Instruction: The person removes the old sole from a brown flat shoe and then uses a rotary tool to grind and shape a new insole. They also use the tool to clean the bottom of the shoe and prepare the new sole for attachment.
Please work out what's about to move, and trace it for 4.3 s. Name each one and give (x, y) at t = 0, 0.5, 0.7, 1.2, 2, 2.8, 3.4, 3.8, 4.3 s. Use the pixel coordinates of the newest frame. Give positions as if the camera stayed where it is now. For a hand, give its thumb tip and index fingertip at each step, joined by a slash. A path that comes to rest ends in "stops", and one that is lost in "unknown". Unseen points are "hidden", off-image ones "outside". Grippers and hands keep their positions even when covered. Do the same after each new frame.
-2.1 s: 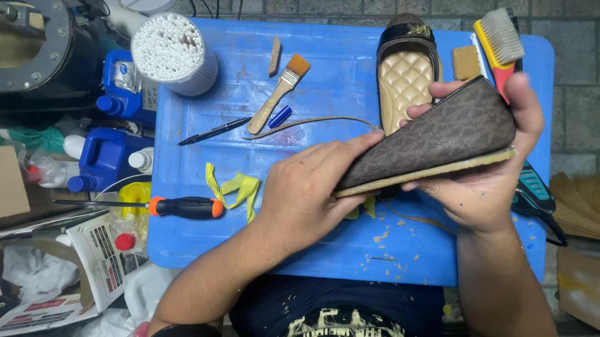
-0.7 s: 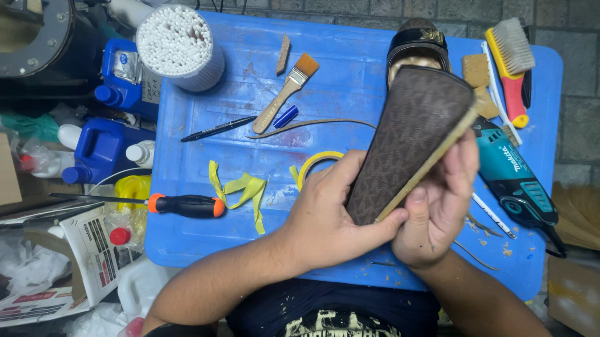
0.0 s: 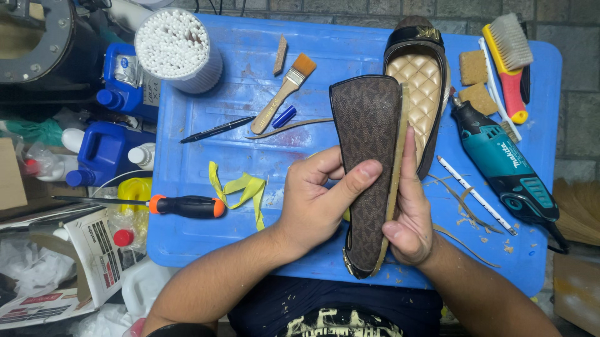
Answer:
brown flat shoe with tan sole: (370, 168) (359, 176) (340, 174) (298, 141) (296, 145) (287, 134) (291, 134) (292, 135) (285, 132)
left hand: (372, 169)/(383, 156) (380, 155)/(325, 95) (365, 175)/(341, 100) (315, 179)/(281, 84) (320, 185)/(275, 99) (293, 115)/(256, 64) (300, 120)/(260, 64) (306, 119)/(263, 66) (274, 91)/(247, 64)
right hand: (389, 225)/(409, 132) (379, 212)/(388, 130) (351, 220)/(374, 149) (323, 182)/(316, 138) (319, 184)/(320, 141) (324, 190)/(320, 141) (327, 192)/(323, 144) (329, 193)/(326, 145) (310, 211)/(308, 138)

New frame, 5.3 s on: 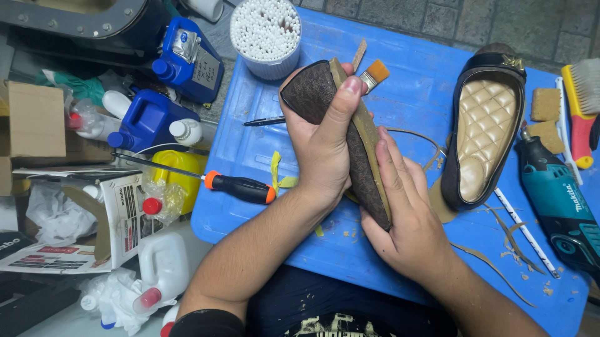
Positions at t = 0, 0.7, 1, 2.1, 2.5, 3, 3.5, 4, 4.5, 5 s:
brown flat shoe with tan sole: (349, 139) (342, 124) (353, 118) (357, 118) (352, 114) (345, 118) (346, 114) (344, 117) (346, 120) (334, 107)
crumpled yellow tape strip: (282, 178) (322, 206) (319, 203) (301, 242) (293, 254) (303, 302) stops
left hand: (353, 88)/(323, 72) (299, 76)/(309, 40) (302, 92)/(319, 21) (302, 82)/(349, 62) (286, 76)/(336, 56) (259, 49)/(318, 44) (256, 50)/(312, 43) (273, 63)/(296, 41) (274, 61)/(313, 46) (269, 63)/(305, 50)
right hand: (366, 213)/(381, 139) (377, 216)/(405, 142) (369, 208)/(425, 158) (389, 194)/(422, 166) (392, 202)/(442, 157) (400, 202)/(436, 144) (405, 201)/(453, 150) (391, 203)/(451, 141) (376, 212)/(438, 142) (413, 197)/(424, 133)

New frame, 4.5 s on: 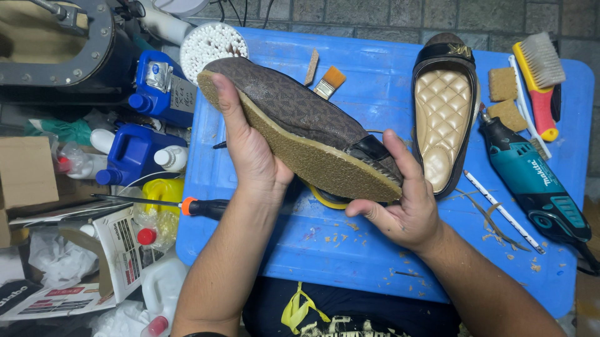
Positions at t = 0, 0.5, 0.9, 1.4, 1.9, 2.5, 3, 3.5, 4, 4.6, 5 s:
brown flat shoe with tan sole: (300, 129) (284, 120) (280, 118) (281, 118) (282, 120) (300, 120) (309, 130) (323, 121) (372, 140) (396, 152) (396, 151)
left hand: (213, 87)/(258, 61) (209, 90)/(248, 68) (216, 87)/(233, 61) (221, 85)/(230, 65) (222, 87)/(223, 62) (279, 100)/(229, 73) (315, 119)/(255, 96) (300, 138)/(253, 33) (345, 174)/(313, 86) (356, 164)/(347, 116) (349, 154)/(347, 116)
right hand: (348, 213)/(392, 136) (377, 194)/(379, 128) (364, 201)/(373, 132) (356, 205)/(369, 141) (360, 197)/(366, 139) (372, 189)/(386, 151) (364, 195)/(391, 143) (377, 188)/(397, 144) (436, 184)/(454, 145) (453, 185)/(466, 142) (455, 186)/(463, 143)

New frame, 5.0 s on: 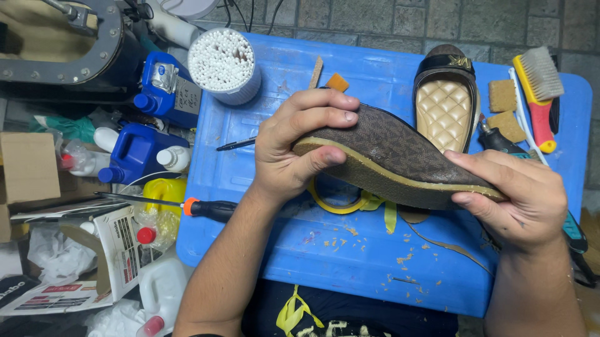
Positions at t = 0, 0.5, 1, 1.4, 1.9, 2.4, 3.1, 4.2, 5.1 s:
brown flat shoe with tan sole: (394, 157) (376, 176) (350, 222) (364, 239) (366, 246) (361, 236) (359, 223) (303, 156) (303, 156)
tan insole with pen marks: hidden hidden hidden hidden hidden hidden hidden (509, 187) (418, 192)
teal Makita rotary tool: (506, 150) (506, 150) (506, 150) (506, 150) (506, 150) (506, 150) (506, 150) (506, 150) (535, 188)
left hand: (346, 158)/(346, 121) (323, 103)/(333, 92) (305, 183)/(328, 156) (319, 241)/(332, 208) (326, 236)/(332, 217) (325, 231)/(338, 212) (327, 217)/(349, 202) (423, 142)/(403, 107) (431, 189)/(440, 151)
right hand: (451, 195)/(460, 152) (454, 179)/(431, 157) (411, 203)/(380, 215) (411, 218)/(383, 229) (400, 228)/(376, 241) (382, 290)/(389, 219) (392, 252)/(376, 202) (533, 222)/(533, 191) (508, 194)/(549, 170)

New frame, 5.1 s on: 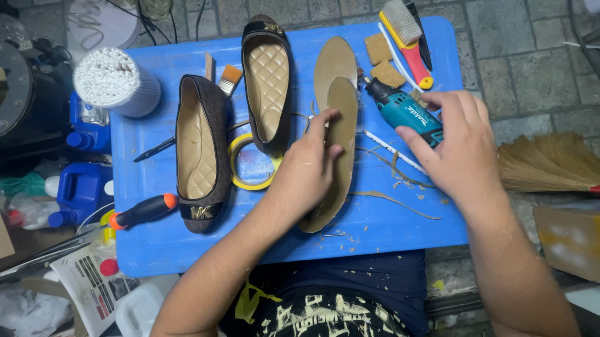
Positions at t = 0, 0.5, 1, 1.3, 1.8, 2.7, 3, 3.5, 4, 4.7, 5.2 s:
tan insole with pen marks: (336, 154) (328, 139) (320, 154) (334, 119) (357, 143) (358, 150) stops
teal Makita rotary tool: (414, 118) (472, 127) (428, 130) (478, 130) (451, 148) (425, 145) (420, 153) (421, 147) (427, 147) (415, 160) (415, 159)
left hand: (337, 147)/(332, 111) (372, 179)/(369, 163) (428, 209)/(391, 168) (352, 136)/(319, 112) (354, 116)/(360, 125) (351, 120)/(372, 130) (353, 121)/(372, 129) (352, 122)/(372, 129) (349, 120)/(366, 131) stops
right hand: (405, 132)/(429, 100) (448, 133)/(457, 117) (440, 106)/(415, 101) (465, 122)/(468, 96) (430, 159)/(443, 122) (405, 159)/(416, 123) (401, 166)/(409, 130) (400, 161)/(411, 125) (404, 159)/(417, 124) (396, 173)/(404, 137) (396, 171)/(403, 136)

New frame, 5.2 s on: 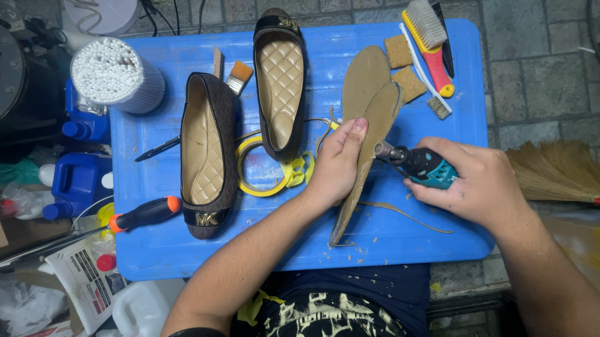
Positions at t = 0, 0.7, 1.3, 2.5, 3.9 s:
teal Makita rotary tool: (427, 167) (424, 172) (421, 176) (415, 195) (417, 192)
left hand: (361, 123)/(380, 134) (361, 121)/(381, 131) (359, 120)/(380, 127) (356, 117)/(376, 125) (355, 117)/(374, 124)
right hand: (410, 183)/(420, 146) (407, 187)/(417, 152) (405, 193)/(414, 155) (403, 210)/(407, 173) (402, 207)/(409, 173)

